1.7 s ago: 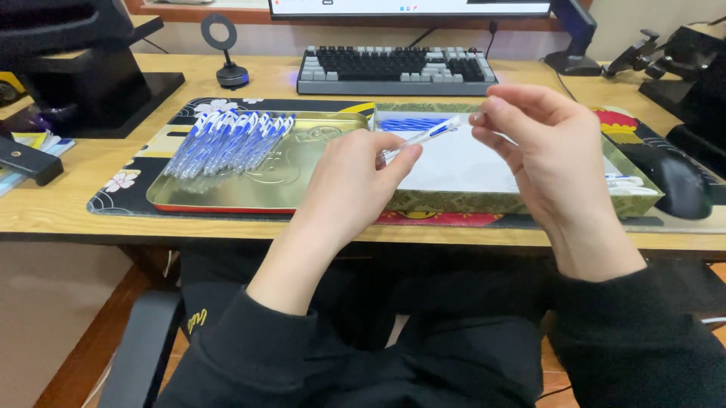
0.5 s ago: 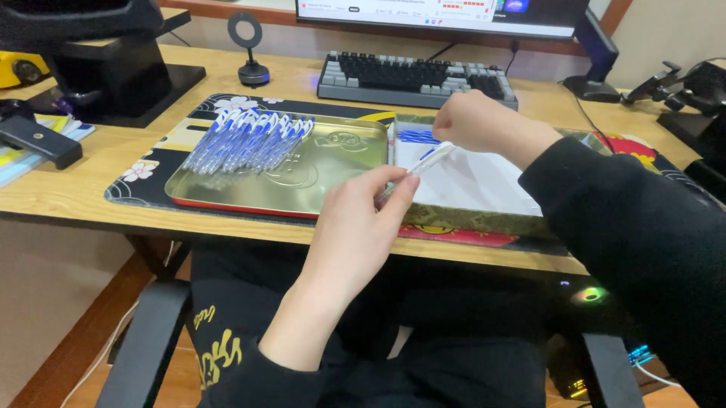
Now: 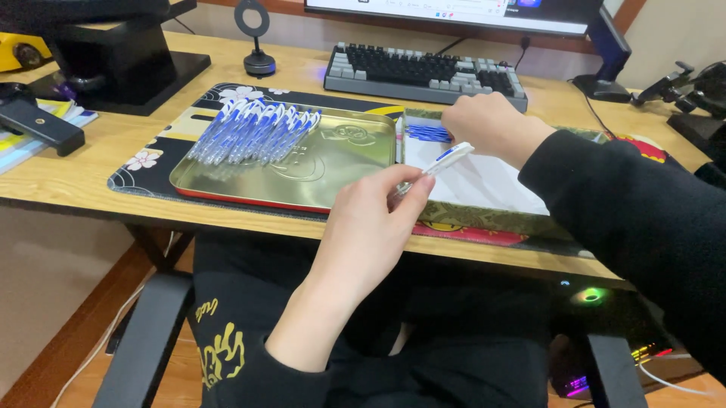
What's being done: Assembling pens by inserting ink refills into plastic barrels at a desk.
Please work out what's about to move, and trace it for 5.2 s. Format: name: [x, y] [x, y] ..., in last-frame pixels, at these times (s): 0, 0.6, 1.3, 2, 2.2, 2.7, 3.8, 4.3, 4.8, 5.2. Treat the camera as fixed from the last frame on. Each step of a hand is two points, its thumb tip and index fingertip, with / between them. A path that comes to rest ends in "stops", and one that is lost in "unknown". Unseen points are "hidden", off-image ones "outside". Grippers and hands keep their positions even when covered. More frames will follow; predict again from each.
clear pen barrel with white clip: [431, 170] [444, 169] [460, 190] [451, 184] [445, 177] [439, 182] [443, 197] [432, 203] stops
thin blue ink refill: hidden [517, 123] [567, 125] [568, 127] [554, 133] [564, 128] [519, 154] hidden hidden hidden
blue pen plunger: hidden hidden hidden hidden hidden hidden hidden hidden [575, 160] [561, 157]
left hand: [429, 179]/[430, 185] [435, 181]/[444, 176] [491, 182]/[437, 229] [481, 176]/[458, 214] [473, 170]/[461, 195] [453, 185]/[464, 160] [475, 194]/[484, 189] [465, 199]/[456, 196] [463, 201]/[456, 202] [463, 202]/[457, 203]
right hand: [456, 139]/[458, 136] [519, 116]/[502, 102] [564, 128]/[543, 123] [561, 128]/[544, 125] [559, 133]/[593, 81] [551, 137]/[539, 131] [517, 150]/[514, 152] [574, 155]/[574, 155] [582, 178]/[578, 173] [560, 158]/[555, 153]

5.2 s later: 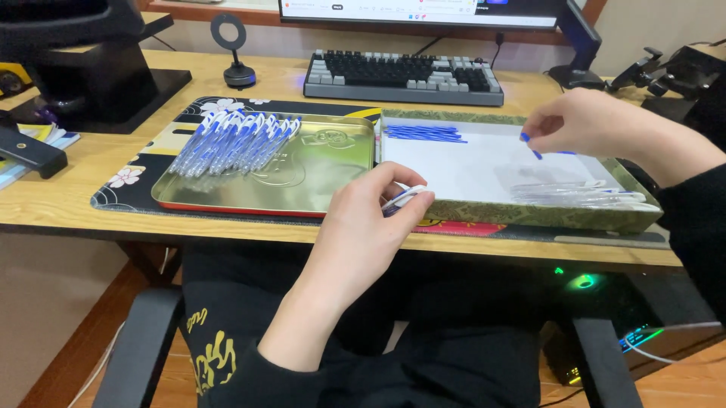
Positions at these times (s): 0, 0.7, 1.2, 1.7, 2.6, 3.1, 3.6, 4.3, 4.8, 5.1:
clear pen barrel with white clip: [400, 201] [404, 198] [398, 197] [395, 194] [405, 196] [400, 184] [393, 177] [356, 136] [257, 113] hidden
blue pen plunger: [531, 145] [473, 168] [460, 156] [445, 165] [433, 180] [433, 177] [429, 169] [385, 121] hidden hidden
pile of assembled blue and white pens: [234, 144] [234, 144] [234, 144] [234, 144] [234, 144] [234, 144] [234, 144] [234, 144] [234, 144] [255, 143]
left hand: [429, 194]/[425, 195] [439, 185]/[446, 193] [437, 180]/[440, 188] [425, 181]/[432, 177] [430, 194]/[426, 187] [420, 187]/[404, 178] [406, 183]/[394, 187] [354, 143]/[353, 136] [265, 112]/[255, 113] [281, 118]/[244, 114]
right hand: [529, 146]/[526, 141] [456, 186]/[451, 181] [465, 151]/[465, 144] [457, 160]/[449, 154] [439, 178]/[440, 181] [444, 182]/[429, 186] [473, 178]/[447, 162] [486, 181]/[457, 159] [493, 172]/[467, 161] [504, 173]/[473, 168]

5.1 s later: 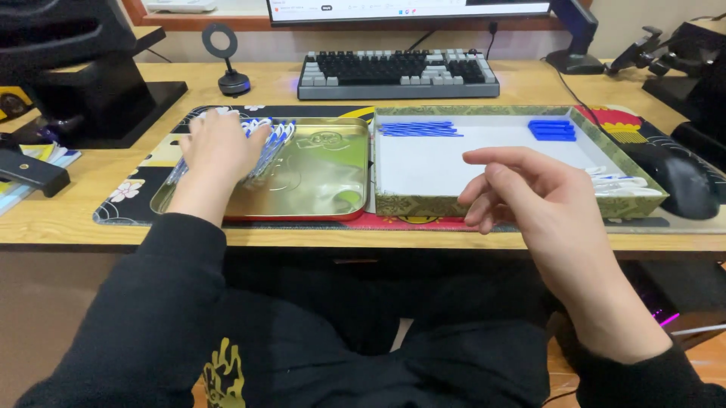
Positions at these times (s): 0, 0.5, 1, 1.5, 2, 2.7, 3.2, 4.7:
clear pen barrel with white clip: hidden hidden [565, 181] [505, 128] [399, 171] [372, 179] [366, 174] [410, 145]
small metal spring: hidden hidden hidden hidden hidden hidden [399, 166] [440, 127]
left hand: [272, 124]/[235, 121] [308, 136]/[268, 107] [332, 146]/[310, 124] [431, 144]/[427, 118] [384, 169]/[387, 171] [378, 188]/[380, 179] [370, 184]/[371, 167] [423, 144]/[422, 147]
right hand: [490, 167]/[460, 164] [557, 125]/[525, 116] [548, 176]/[546, 182] [504, 127]/[499, 128] [445, 157]/[436, 162] [395, 189]/[400, 197] [405, 169]/[406, 180] [443, 126]/[438, 130]

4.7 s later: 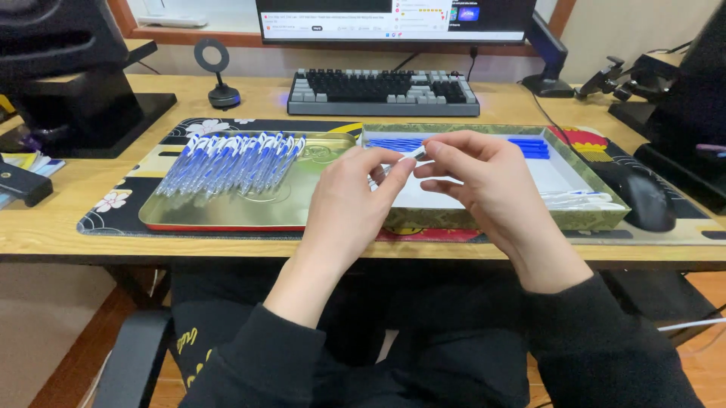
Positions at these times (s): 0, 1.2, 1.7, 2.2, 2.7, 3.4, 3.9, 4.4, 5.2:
clear pen barrel with white clip: [397, 163] [376, 167] [373, 168] [375, 162] [355, 153] [360, 150] [398, 144] [373, 135] [386, 137]
small metal spring: [424, 147] [398, 160] [395, 160] hidden hidden hidden hidden hidden hidden
thin blue ink refill: hidden hidden hidden hidden hidden [410, 156] [423, 139] [417, 156] [468, 90]
left hand: [409, 162]/[408, 165] [389, 166]/[387, 164] [384, 167]/[382, 166] [383, 161]/[381, 170] [361, 157]/[359, 152] [363, 153]/[363, 148] [401, 151]/[399, 148] [385, 139]/[368, 159] [398, 138]/[375, 164]

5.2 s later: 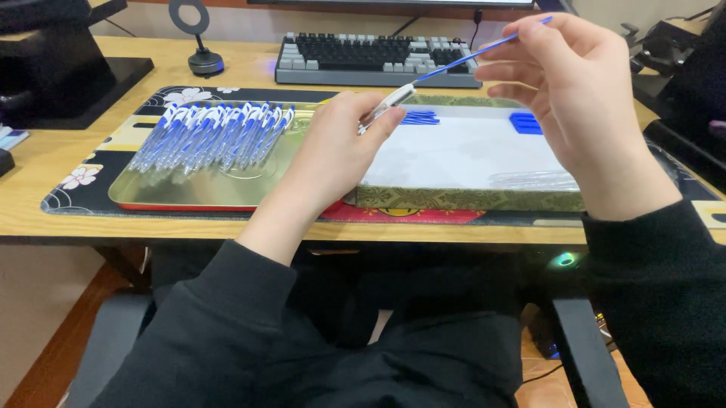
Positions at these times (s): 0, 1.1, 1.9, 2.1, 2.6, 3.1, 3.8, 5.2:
clear pen barrel with white clip: [385, 107] [374, 119] [385, 111] [396, 116] [395, 115] [393, 114] [401, 112] [210, 93]
thin blue ink refill: [481, 51] [364, 127] hidden hidden hidden hidden hidden hidden
blue pen plunger: hidden [528, 130] [494, 102] [480, 80] [459, 69] [455, 66] [435, 95] [218, 81]
left hand: [398, 108]/[372, 137] [391, 119]/[375, 146] [402, 111]/[390, 129] [414, 119]/[425, 100] [433, 100]/[432, 108] [434, 95]/[432, 112] [427, 105]/[431, 122] [232, 93]/[210, 101]
right hand: [523, 25]/[501, 37] [529, 137]/[526, 134] [496, 97]/[491, 97] [489, 67]/[481, 64] [472, 59]/[463, 48] [470, 56]/[458, 45] [432, 99]/[420, 88] [517, 147]/[520, 161]

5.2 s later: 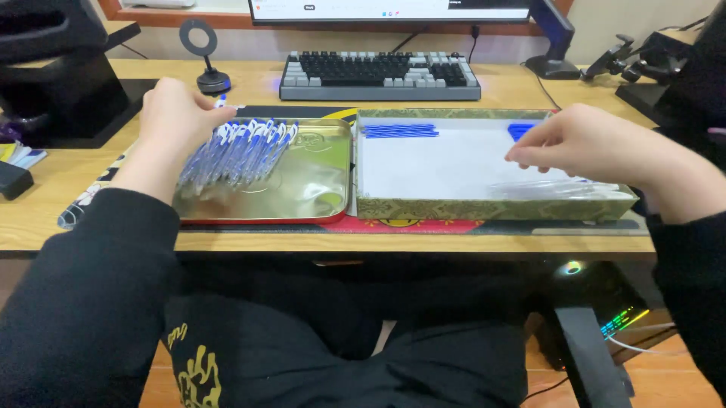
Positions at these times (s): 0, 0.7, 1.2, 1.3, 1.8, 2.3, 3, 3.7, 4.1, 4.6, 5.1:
clear pen barrel with white clip: [216, 109] [208, 131] hidden hidden hidden hidden hidden hidden hidden hidden hidden
clear pen barrel with white clip: hidden [547, 182] [524, 145] [485, 128] [347, 113] [372, 132] [378, 133] [373, 133] [376, 133] [377, 130] [359, 122]
left hand: [236, 108]/[215, 116] [229, 120]/[213, 122] [267, 68]/[265, 76] [335, 84]/[331, 82] [323, 140]/[327, 143] [345, 155]/[353, 152] [350, 158]/[363, 153] [347, 158]/[357, 161] [347, 159]/[360, 161] [347, 154]/[361, 163] [339, 143]/[350, 131]
right hand: [509, 155]/[513, 168] [528, 177]/[528, 181] [511, 139]/[511, 143] [484, 128]/[483, 133] [385, 185]/[381, 184] [362, 190]/[364, 198] [361, 190]/[363, 185] [360, 189]/[358, 184] [365, 190]/[357, 191] [364, 188]/[360, 194] [407, 95]/[402, 96]

